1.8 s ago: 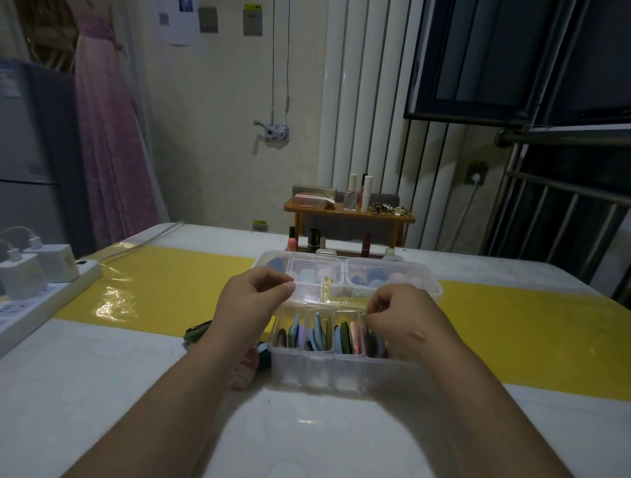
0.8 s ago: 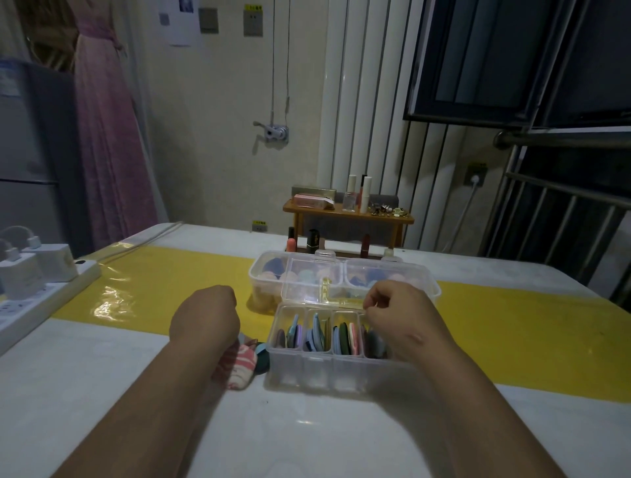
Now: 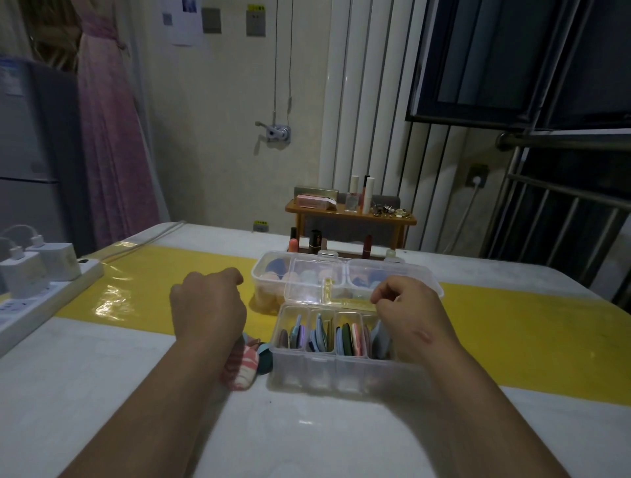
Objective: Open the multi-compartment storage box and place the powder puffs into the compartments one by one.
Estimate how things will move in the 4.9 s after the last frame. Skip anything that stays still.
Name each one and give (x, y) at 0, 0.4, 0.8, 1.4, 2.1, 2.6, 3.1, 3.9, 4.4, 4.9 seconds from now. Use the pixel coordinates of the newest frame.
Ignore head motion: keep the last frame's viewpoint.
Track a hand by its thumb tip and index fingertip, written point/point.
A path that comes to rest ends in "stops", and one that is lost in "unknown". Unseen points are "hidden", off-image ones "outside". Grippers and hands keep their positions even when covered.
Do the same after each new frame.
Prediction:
clear multi-compartment storage box: (352, 343) (352, 343) (352, 343) (352, 343) (352, 343) (343, 336) stops
dark green powder puff: hidden (268, 282) (304, 278) (338, 291) (397, 300) (382, 330) (379, 344) stops
left hand: (226, 284)/(237, 271) (253, 278)/(259, 276) (289, 278)/(297, 266) (309, 295)/(326, 287) (280, 301)/(292, 295) (269, 302)/(282, 291) (269, 301)/(283, 291) (225, 307)/(247, 300) (213, 315)/(220, 307) (225, 305)/(225, 289)
right hand: (382, 300)/(370, 303) (375, 303)/(364, 301) (367, 300)/(357, 296) (356, 291)/(349, 288) (407, 277)/(403, 291) (382, 299)/(380, 308) (381, 300)/(382, 310) (352, 310)/(337, 309) (360, 317)/(339, 307) (359, 318)/(340, 306)

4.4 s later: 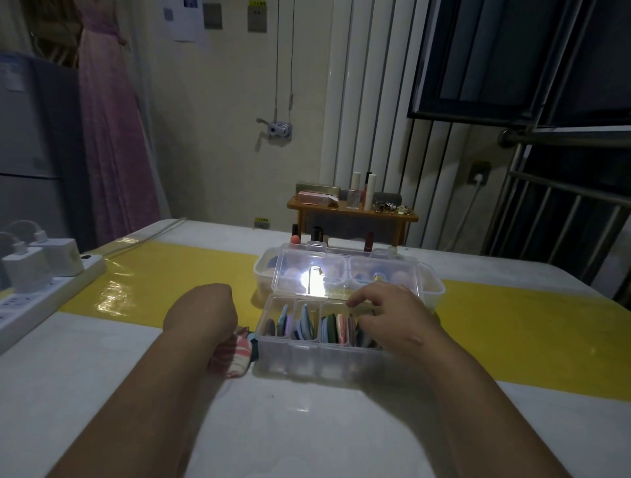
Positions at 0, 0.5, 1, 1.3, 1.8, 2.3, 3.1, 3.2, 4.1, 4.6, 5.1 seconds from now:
mustard yellow powder puff: hidden hidden hidden hidden (265, 265) (320, 290) (378, 290) (388, 295) (389, 336) stops
left hand: (215, 310)/(223, 303) (227, 301)/(227, 285) (209, 296)/(214, 289) (214, 280)/(213, 263) (237, 269)/(255, 265) (288, 284)/(307, 281) (274, 288)/(290, 283) (270, 287)/(286, 282) (254, 285)/(272, 278) (224, 296)/(250, 283) (234, 318)/(239, 313)
right hand: (361, 312)/(341, 303) (361, 313)/(342, 302) (360, 312)/(341, 301) (360, 310)/(343, 300) (357, 301)/(347, 287) (351, 295)/(338, 280) (391, 279)/(385, 281) (396, 276)/(392, 283) (378, 309)/(378, 320) (379, 307)/(378, 315) (369, 305)/(360, 308)

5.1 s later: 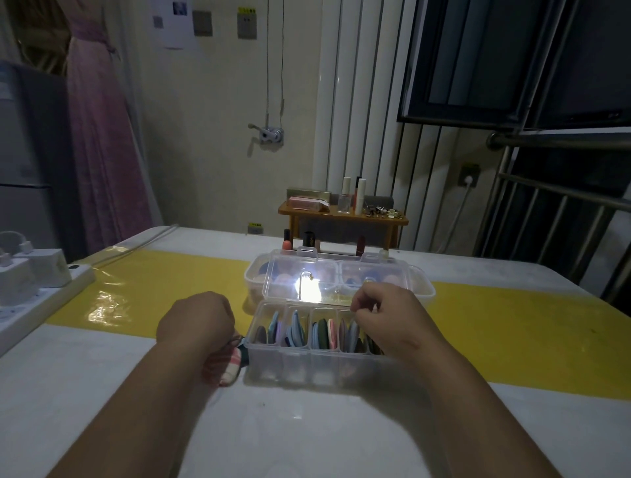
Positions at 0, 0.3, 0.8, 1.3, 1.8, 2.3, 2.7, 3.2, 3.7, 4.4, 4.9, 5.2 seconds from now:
light blue powder puff with ribbon: hidden hidden hidden (263, 276) (312, 290) (341, 291) (374, 300) (385, 322) (385, 341) hidden hidden hidden
left hand: (224, 326)/(230, 320) (219, 308)/(225, 308) (225, 290)/(217, 276) (248, 281)/(254, 273) (298, 296)/(303, 284) (302, 295)/(304, 276) (273, 282)/(279, 275) (265, 278)/(271, 274) (266, 278)/(272, 274) (240, 287)/(255, 276) (223, 328)/(230, 329) (222, 322)/(226, 315)
right hand: (359, 309)/(350, 313) (363, 306)/(351, 309) (362, 305)/(351, 307) (361, 299)/(351, 296) (351, 295)/(334, 283) (361, 279)/(351, 278) (383, 281)/(373, 284) (383, 293)/(380, 303) (371, 311)/(366, 311) (374, 311)/(368, 316) (366, 305)/(352, 304) (365, 304)/(351, 303)

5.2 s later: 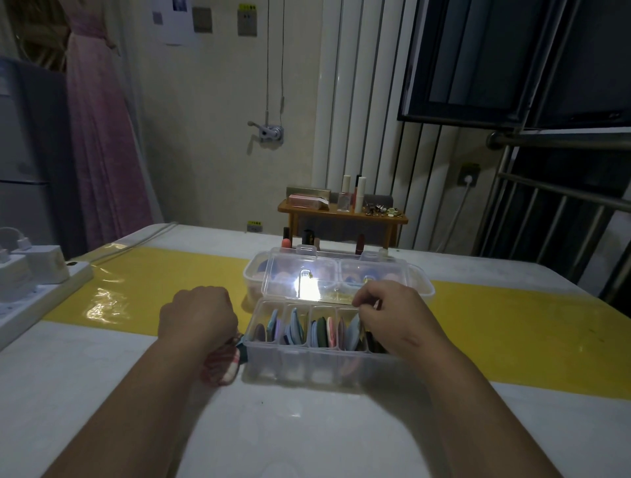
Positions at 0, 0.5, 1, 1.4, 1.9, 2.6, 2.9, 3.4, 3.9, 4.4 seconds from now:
light blue powder puff with ribbon: hidden hidden (275, 279) (313, 278) (324, 284) (388, 298) (397, 311) (401, 335) hidden hidden
left hand: (221, 320)/(225, 312) (218, 298)/(221, 291) (260, 278)/(270, 272) (289, 293)/(301, 275) (301, 308)/(315, 282) (264, 281)/(274, 280) (257, 277)/(265, 279) (256, 277)/(263, 279) (224, 292)/(245, 283) (230, 320)/(222, 304)
right hand: (364, 303)/(350, 302) (363, 298)/(350, 291) (361, 298)/(349, 289) (353, 301)/(340, 285) (352, 293)/(334, 281) (394, 280)/(393, 288) (399, 283)/(400, 295) (388, 304)/(391, 315) (374, 299)/(369, 308) (361, 305)/(349, 309)

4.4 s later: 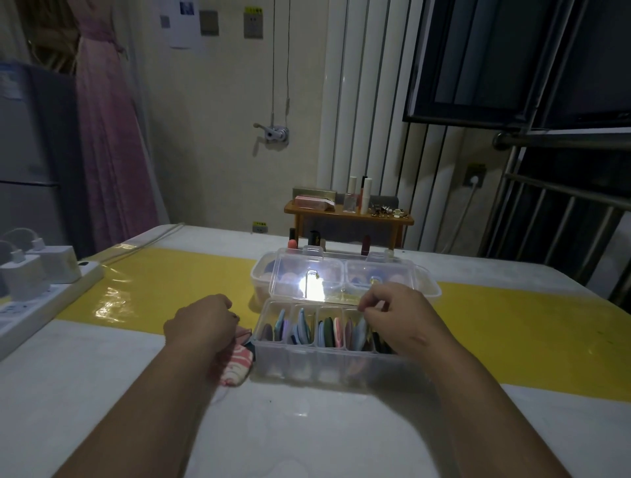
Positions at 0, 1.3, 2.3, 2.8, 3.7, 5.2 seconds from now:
dark mauve powder puff: hidden (301, 287) (391, 298) (411, 325) (414, 344) (414, 344)
dusty pink powder puff: (242, 336) (242, 336) (242, 336) (242, 336) (242, 336) (275, 279)
left hand: (238, 319)/(230, 304) (294, 293)/(299, 274) (290, 295)/(301, 284) (273, 287)/(283, 281) (231, 298)/(257, 285) (255, 283)/(267, 277)
right hand: (368, 305)/(356, 309) (360, 295)/(345, 288) (400, 289)/(391, 293) (408, 298)/(408, 314) (390, 300)/(388, 313) (362, 303)/(348, 300)

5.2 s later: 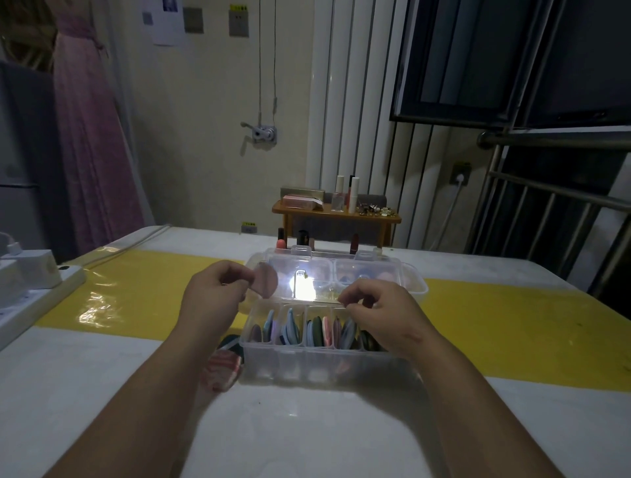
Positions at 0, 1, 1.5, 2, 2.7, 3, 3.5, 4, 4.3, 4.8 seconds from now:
dusty pink powder puff: (262, 280) (326, 297) (384, 293) (404, 329) (406, 337) (405, 338) (406, 342) hidden hidden hidden
dark teal powder puff with ribbon: (232, 346) (232, 346) (232, 346) (232, 346) (232, 346) (232, 346) (232, 346) (232, 346) (236, 343) (232, 331)
left hand: (243, 284)/(254, 277) (296, 320)/(315, 297) (264, 289)/(276, 288) (256, 291)/(268, 288) (256, 292)/(267, 287) (253, 291)/(264, 288) (248, 293)/(262, 287) (231, 338)/(249, 336) (222, 361)/(228, 341) (227, 324)/(232, 320)
right hand: (350, 302)/(337, 299) (339, 298)/(327, 293) (393, 280)/(385, 290) (387, 300)/(392, 314) (388, 312)/(385, 316) (393, 315)/(387, 320) (398, 315)/(389, 319) (396, 309)/(385, 310) (347, 302)/(337, 305) (328, 317)/(327, 317)

